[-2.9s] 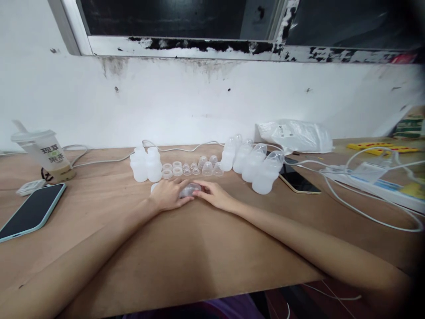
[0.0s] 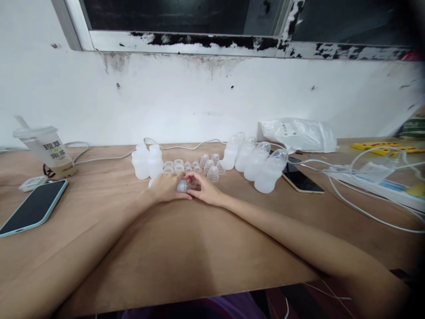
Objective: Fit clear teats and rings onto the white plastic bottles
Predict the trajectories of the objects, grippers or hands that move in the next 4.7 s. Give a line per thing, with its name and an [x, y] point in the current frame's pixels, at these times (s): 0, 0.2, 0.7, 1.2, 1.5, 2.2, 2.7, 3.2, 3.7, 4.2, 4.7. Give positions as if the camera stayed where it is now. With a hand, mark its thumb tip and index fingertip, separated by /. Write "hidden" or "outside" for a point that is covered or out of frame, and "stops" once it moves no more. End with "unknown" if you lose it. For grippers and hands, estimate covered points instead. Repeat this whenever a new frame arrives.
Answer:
white plastic bottle: [159, 183] [160, 183] [135, 182] [137, 175] stops
white plastic bottle: [230, 155] [230, 155] [230, 155] [230, 155] [230, 155] [230, 155] [230, 155] [230, 155] [230, 155] [230, 136] [167, 190]
clear dome bottle cap: [234, 140] [234, 140] [234, 140] [234, 140] [234, 140] [234, 140] [234, 140] [234, 140] [224, 153] [213, 167] [200, 183]
clear screw ring: [183, 186] [183, 186] [185, 183] [181, 187] [183, 184] [187, 178] [182, 177] stops
clear silicone teat: [189, 185] [190, 184] [193, 180] [187, 185] [189, 182] [192, 177] [192, 175] [193, 176] [192, 175] [192, 175] hidden
left hand: [192, 196]/[184, 178] [193, 197]/[185, 181] [146, 179]/[140, 165] [141, 177]/[137, 164] [162, 193]/[160, 173] [189, 183]/[190, 176] [179, 181]/[184, 177] [178, 181]/[184, 177] [179, 182]/[185, 180] [184, 180]/[187, 169] [195, 191]/[195, 178]
right hand: [189, 191]/[185, 180] [194, 189]/[185, 184] [190, 184]/[188, 174] [186, 188]/[183, 183] [184, 184]/[185, 179] [189, 174]/[189, 176] [195, 179]/[194, 170] [193, 179]/[191, 176] [224, 148]/[227, 134] [222, 137]/[226, 122] [193, 181]/[195, 178]

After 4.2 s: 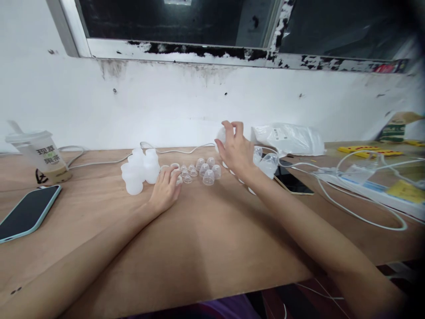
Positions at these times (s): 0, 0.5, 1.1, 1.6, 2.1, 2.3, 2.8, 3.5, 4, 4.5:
white plastic bottle: [224, 142] [164, 195] [173, 194] [164, 196] [168, 196] [166, 195] [162, 198] [163, 196] [156, 182] [151, 181]
clear dome bottle cap: [207, 173] [196, 188] [205, 187] [221, 177] stops
clear screw ring: hidden hidden [192, 191] [178, 185] [183, 191] [182, 187] [180, 191] [181, 187] [184, 190] [183, 193]
clear silicone teat: hidden hidden hidden [186, 182] [191, 187] [188, 186] [187, 189] [189, 186] [192, 190] [190, 191]
left hand: [180, 184]/[183, 173] [191, 195]/[191, 182] [201, 199]/[192, 184] [191, 190]/[183, 183] [185, 199]/[187, 183] [182, 196]/[186, 179] [185, 206]/[187, 169] [183, 197]/[181, 174] [167, 175]/[163, 163] [152, 176]/[157, 166]
right hand: [216, 143]/[220, 128] [189, 185]/[190, 183] [203, 189]/[206, 179] [218, 181]/[222, 169] [200, 190]/[198, 178] [180, 193]/[179, 184] [183, 200]/[179, 189] [191, 187]/[186, 183] [191, 194]/[186, 187] [190, 196]/[185, 189]

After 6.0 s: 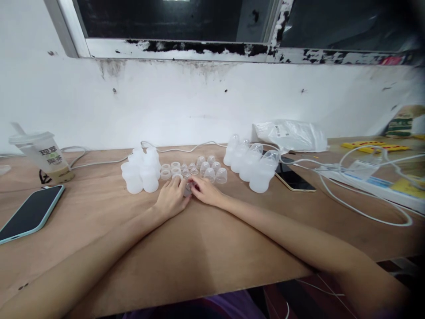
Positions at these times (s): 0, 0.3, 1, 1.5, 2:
clear screw ring: [187, 189] [182, 188] [170, 187] [166, 184] [164, 182]
clear silicone teat: [191, 186] [191, 184] [194, 184] [196, 179] [197, 177]
left hand: [188, 194]/[186, 186] [188, 196]/[185, 188] [172, 195]/[175, 195] [174, 193]/[173, 190] [174, 194]/[174, 190]

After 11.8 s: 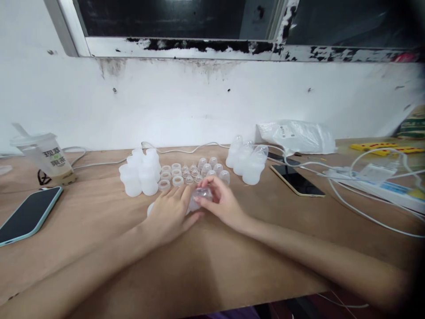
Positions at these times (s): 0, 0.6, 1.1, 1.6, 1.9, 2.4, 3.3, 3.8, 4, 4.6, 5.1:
white plastic bottle: [166, 207] [160, 206] [154, 204] [154, 206] [162, 202] [171, 204] [124, 210] [122, 192] stops
clear dome bottle cap: [203, 196] [196, 198] [214, 191] [215, 185] stops
clear screw ring: [193, 203] [188, 203] [181, 203] [183, 204] [190, 202] [192, 203] [196, 197] [182, 207] [182, 207] [182, 195] [181, 194]
clear silicone teat: hidden hidden [189, 200] [191, 202] [198, 201] [198, 202] [204, 196] [187, 206] [187, 205] [185, 192] [192, 186]
left hand: [199, 208]/[196, 190] [192, 208]/[191, 192] [187, 207]/[186, 181] [187, 208]/[187, 183] [193, 210]/[195, 185] [193, 213]/[183, 198] [132, 206]/[127, 195] [128, 190]/[121, 181] [129, 188]/[122, 181] [188, 203]/[187, 189] [182, 197]/[184, 191]
right hand: [195, 200]/[203, 190] [191, 202]/[193, 194] [212, 192]/[209, 185] [211, 188]/[212, 176] [196, 204]/[193, 197] [199, 211]/[188, 205] [203, 199]/[199, 192] [184, 208]/[179, 201] [184, 208]/[180, 201] [182, 196]/[182, 195] [189, 188]/[189, 183]

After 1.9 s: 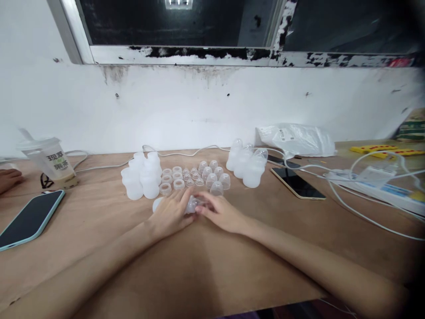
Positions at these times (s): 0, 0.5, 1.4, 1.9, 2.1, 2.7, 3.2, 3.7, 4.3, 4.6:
white plastic bottle: [163, 206] [172, 207] [125, 213] [124, 195] stops
white bottle with clear cap: [255, 168] [255, 168] [255, 168] [255, 168] [255, 168] [255, 168] [255, 168] [255, 168] [256, 168] [267, 165]
clear screw ring: [191, 206] [193, 206] [197, 200] [183, 210] [183, 210] [183, 198] [182, 197] stops
clear silicone teat: [199, 204] [200, 205] [205, 199] [189, 209] [189, 209] [186, 195] [193, 189] stops
left hand: [195, 213]/[196, 189] [194, 216]/[185, 202] [134, 209]/[129, 198] [130, 193]/[123, 185] [131, 191]/[124, 184] [189, 206]/[188, 192] [183, 201]/[185, 195] [180, 197]/[184, 192] [181, 199]/[183, 192] [184, 199]/[186, 188]
right hand: [197, 207]/[194, 200] [200, 215]/[190, 208] [204, 202]/[200, 195] [186, 211]/[180, 204] [185, 211]/[181, 205] [183, 199]/[183, 198] [190, 191]/[190, 186] [193, 192]/[190, 182] [261, 152]/[272, 142] [266, 156]/[278, 142]

